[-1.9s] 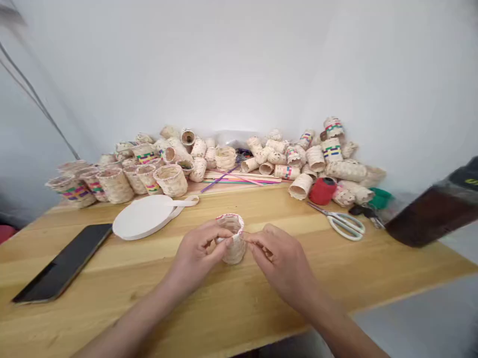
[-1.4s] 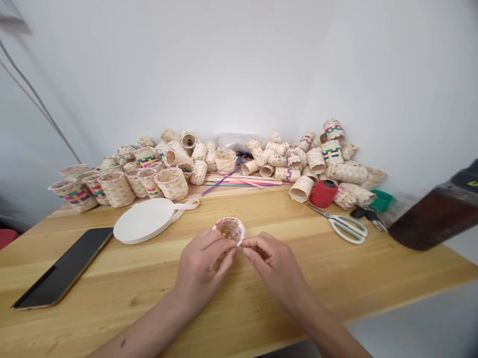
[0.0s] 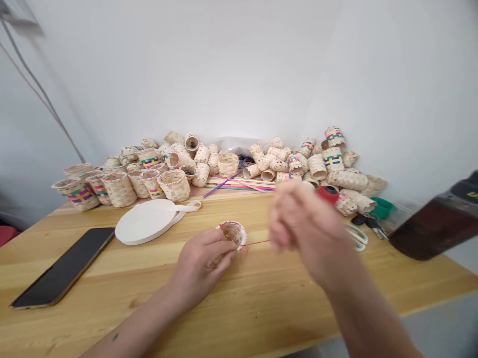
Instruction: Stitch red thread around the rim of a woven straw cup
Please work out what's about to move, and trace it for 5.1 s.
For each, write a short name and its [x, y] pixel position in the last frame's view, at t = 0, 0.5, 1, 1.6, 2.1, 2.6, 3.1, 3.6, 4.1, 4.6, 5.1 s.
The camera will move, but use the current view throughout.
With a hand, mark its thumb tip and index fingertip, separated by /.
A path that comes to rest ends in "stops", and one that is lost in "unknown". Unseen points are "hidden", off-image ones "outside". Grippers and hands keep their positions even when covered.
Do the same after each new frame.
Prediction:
small woven straw cup: [232, 238] [233, 245] [232, 245] [230, 244] [229, 244] [227, 245] [224, 246] stops
needle with red thread: [260, 242] [290, 230] [242, 248] [242, 244] [238, 242] [236, 241] [233, 239] [231, 240] [231, 240] [232, 233] [233, 236]
left hand: [233, 249]/[239, 252] [234, 249]/[241, 254] [232, 251]/[234, 248] [228, 244]/[231, 250] [229, 247]/[234, 245] [223, 249]/[236, 241] [221, 244]/[235, 233] [221, 244]/[233, 224] [222, 239]/[232, 220] stops
right hand: [286, 192]/[277, 207] [297, 241]/[292, 239] [243, 248]/[240, 254] [243, 242]/[240, 248] [241, 243]/[234, 245] [236, 243]/[249, 254] [238, 241]/[234, 245] [234, 241]/[231, 245] [235, 238]/[233, 245] [235, 234]/[230, 237] [232, 237]/[228, 242]

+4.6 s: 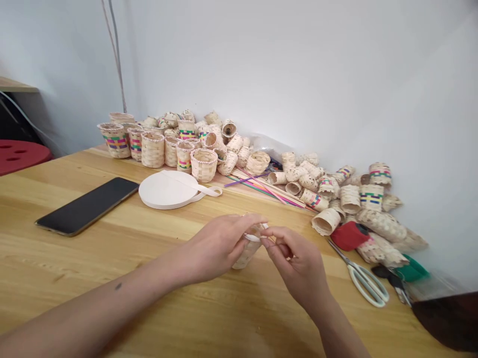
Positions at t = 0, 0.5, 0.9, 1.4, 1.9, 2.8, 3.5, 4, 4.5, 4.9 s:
needle with red thread: [262, 237] [260, 240] [254, 239] [255, 240] [271, 245] [262, 243] [270, 248] [267, 248] [270, 253] [265, 254]
left hand: [249, 239]/[266, 223] [249, 239]/[267, 224] [253, 239]/[262, 229] [253, 240]/[255, 244] [249, 242]/[254, 251] [251, 243]/[266, 243] [253, 241]/[263, 244] [253, 242]/[265, 245] [256, 249]/[263, 254] [257, 252]/[265, 255]
right hand: [266, 240]/[258, 240] [259, 241]/[253, 244] [257, 242]/[254, 245] [255, 243]/[252, 243] [278, 252]/[273, 251] [263, 243]/[261, 248] [274, 254]/[269, 258] [271, 255]/[264, 257] [276, 265]/[271, 273] [271, 262]/[263, 259]

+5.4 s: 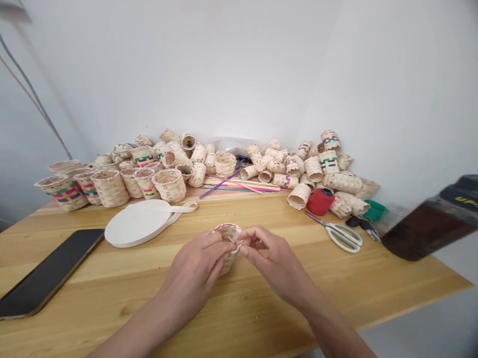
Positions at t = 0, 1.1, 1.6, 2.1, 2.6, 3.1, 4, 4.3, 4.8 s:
small woven straw cup: [228, 245] [239, 254] stops
needle with red thread: [238, 244] hidden [255, 250] [250, 252] [249, 251] [250, 252] [251, 257] [248, 258] [253, 254]
left hand: [228, 253]/[240, 255] [233, 259]/[243, 264] [232, 252]/[242, 246] [233, 251]/[239, 257] [231, 252]/[243, 250] [233, 251]/[243, 256] [234, 254]/[241, 263] [233, 255]/[239, 260] [236, 257]/[243, 261]

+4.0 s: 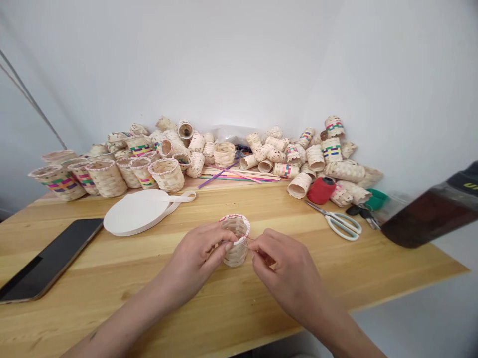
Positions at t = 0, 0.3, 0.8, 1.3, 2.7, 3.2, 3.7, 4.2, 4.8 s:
needle with red thread: [249, 245] [246, 246] [251, 242] [257, 251] [285, 226] [248, 243] stops
left hand: [231, 243]/[239, 251] [231, 243]/[237, 248] [233, 245]/[241, 248] [238, 253]/[249, 256] [231, 246]/[243, 248] [228, 240]/[228, 252] [227, 240]/[225, 253] [228, 240]/[228, 256] [230, 244]/[235, 246]
right hand: [259, 251]/[252, 261] [260, 253]/[258, 264] [255, 250]/[247, 246] [254, 226]/[248, 234] [431, 95]/[344, 141] [255, 247]/[249, 253] [253, 250]/[243, 251] [255, 250]/[243, 256] [249, 251]/[241, 244]

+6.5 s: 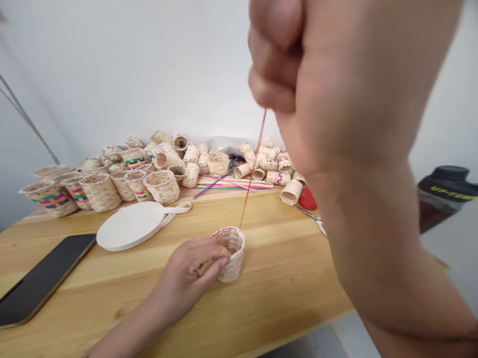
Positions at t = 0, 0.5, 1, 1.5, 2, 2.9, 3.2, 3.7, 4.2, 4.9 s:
small woven straw cup: [230, 254] [225, 255] [225, 256] [224, 257] [223, 255] [225, 253] [224, 253] [225, 253] [216, 231] [217, 232]
needle with red thread: [237, 248] [234, 253] [231, 253] [232, 252] [230, 249] [239, 250] [238, 248] [238, 248] [232, 238] [231, 239]
left hand: [229, 259]/[232, 270] [227, 252]/[229, 266] [223, 257]/[232, 261] [224, 257]/[232, 256] [219, 255]/[228, 259] [222, 247]/[226, 256] [221, 247]/[225, 255] [221, 249]/[226, 256] [218, 248]/[225, 249] [227, 253]/[234, 253]

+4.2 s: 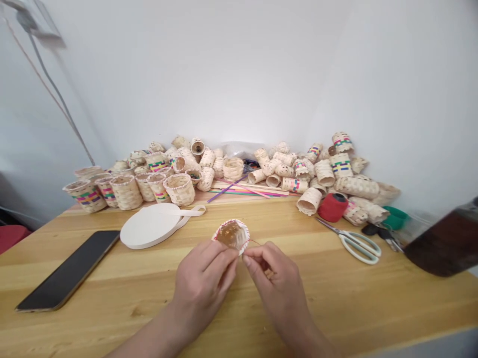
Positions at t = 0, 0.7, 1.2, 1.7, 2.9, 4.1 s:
small woven straw cup: [232, 239] [232, 240] [237, 243] [234, 265] [236, 263] [232, 263]
needle with red thread: [247, 248] [246, 248] [266, 258] [273, 250] [251, 256] [237, 249]
left hand: [233, 258]/[241, 259] [242, 264]/[250, 264] [237, 258]/[243, 263] [235, 256]/[239, 264] [234, 259]/[239, 260] [231, 252]/[235, 256]
right hand: [251, 258]/[244, 263] [248, 251]/[245, 260] [301, 203]/[296, 220] [291, 250]/[286, 250] [259, 262]/[249, 267] [241, 253]/[239, 258]

